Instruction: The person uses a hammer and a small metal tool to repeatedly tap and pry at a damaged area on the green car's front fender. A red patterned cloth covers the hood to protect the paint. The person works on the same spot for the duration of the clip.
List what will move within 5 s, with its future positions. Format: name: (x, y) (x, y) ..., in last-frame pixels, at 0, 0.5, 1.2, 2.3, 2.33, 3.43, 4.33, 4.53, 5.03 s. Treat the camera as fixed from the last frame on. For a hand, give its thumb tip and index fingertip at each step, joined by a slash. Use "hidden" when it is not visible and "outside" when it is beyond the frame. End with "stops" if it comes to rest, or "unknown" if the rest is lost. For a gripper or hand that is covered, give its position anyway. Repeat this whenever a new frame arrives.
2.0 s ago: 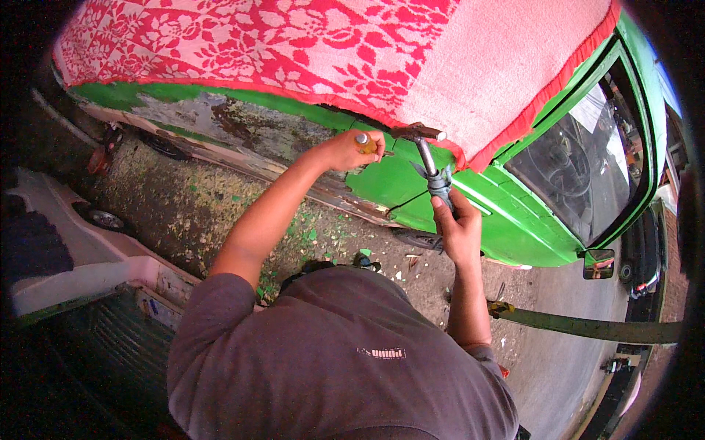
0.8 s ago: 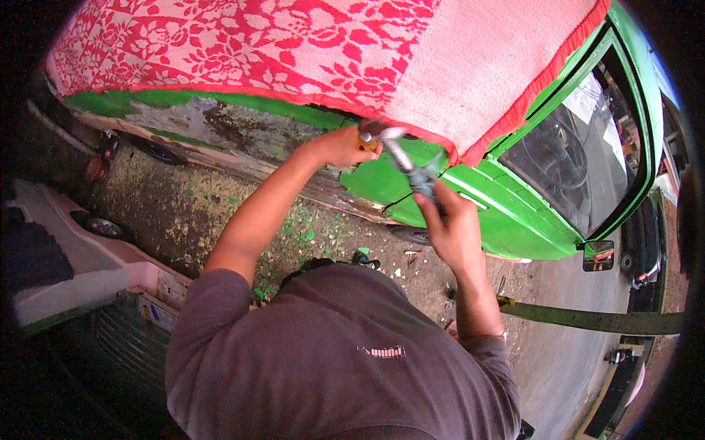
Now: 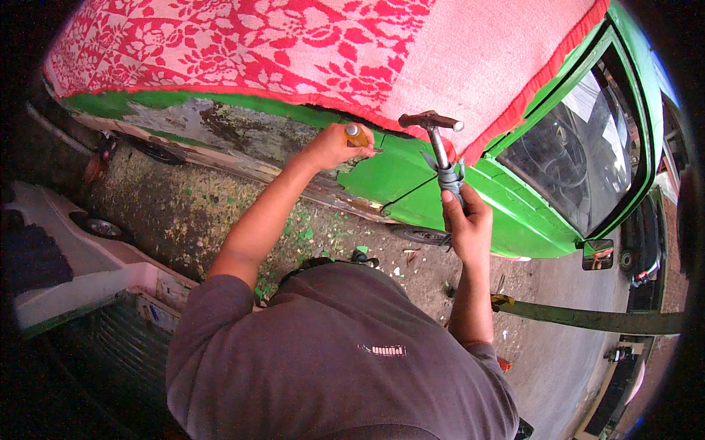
hammer with gray wrapped handle: (444, 166) (415, 161) (419, 162) (459, 170) (459, 171) (473, 173) (468, 189) (430, 183) (441, 197)
chisel with amber handle and metal cap: (355, 135) (367, 135) (364, 128) (363, 144) (365, 144) (383, 134) (386, 146) (389, 143) (385, 137)
left hand: (371, 154)/(369, 145) (378, 155)/(373, 147) (378, 147)/(373, 141) (380, 159)/(378, 153) (381, 160)/(379, 154) (389, 155)/(388, 147) (390, 160)/(387, 151) (389, 159)/(387, 148) (387, 153)/(386, 144)
right hand: (442, 196)/(445, 193) (420, 185)/(429, 168) (424, 188)/(433, 182) (455, 200)/(454, 192) (455, 200)/(454, 193) (460, 201)/(460, 202) (447, 211)/(450, 208) (430, 213)/(437, 207) (423, 222)/(429, 218)

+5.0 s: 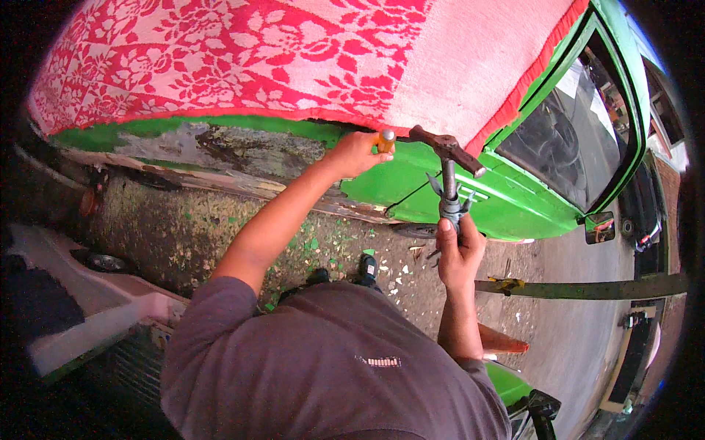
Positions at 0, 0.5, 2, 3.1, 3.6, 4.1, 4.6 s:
hammer with gray wrapped handle: (449, 196) (450, 186) (438, 175) (438, 165) (452, 168) (450, 170) (434, 165)
chisel with amber handle and metal cap: (384, 143) (370, 175) (379, 150) (373, 140) (384, 197) (349, 161) (355, 150)
left hand: (389, 158)/(386, 149) (382, 179)/(381, 173) (386, 164)/(384, 157) (385, 154)/(381, 148) (382, 188)/(385, 180) (368, 166)/(367, 161) (370, 161)/(367, 155)
right hand: (435, 222)/(440, 217) (449, 211)/(447, 213) (449, 199)/(451, 186) (448, 193)/(452, 188) (457, 192)/(455, 195) (455, 192)/(452, 197) (440, 192)/(439, 183)

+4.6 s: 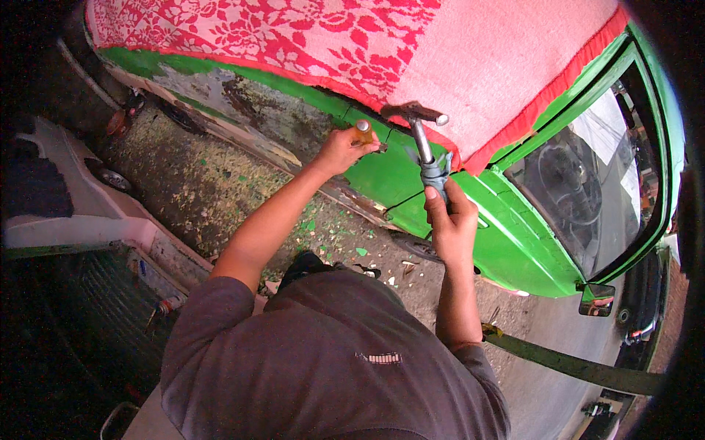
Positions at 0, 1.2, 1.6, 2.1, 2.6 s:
hammer with gray wrapped handle: (428, 162) (405, 168) (436, 169) (427, 175) (411, 171)
right hand: (426, 191)/(430, 184) (413, 195)/(420, 183) (434, 197)/(434, 200) (419, 202)/(427, 190) (417, 196)/(424, 187)

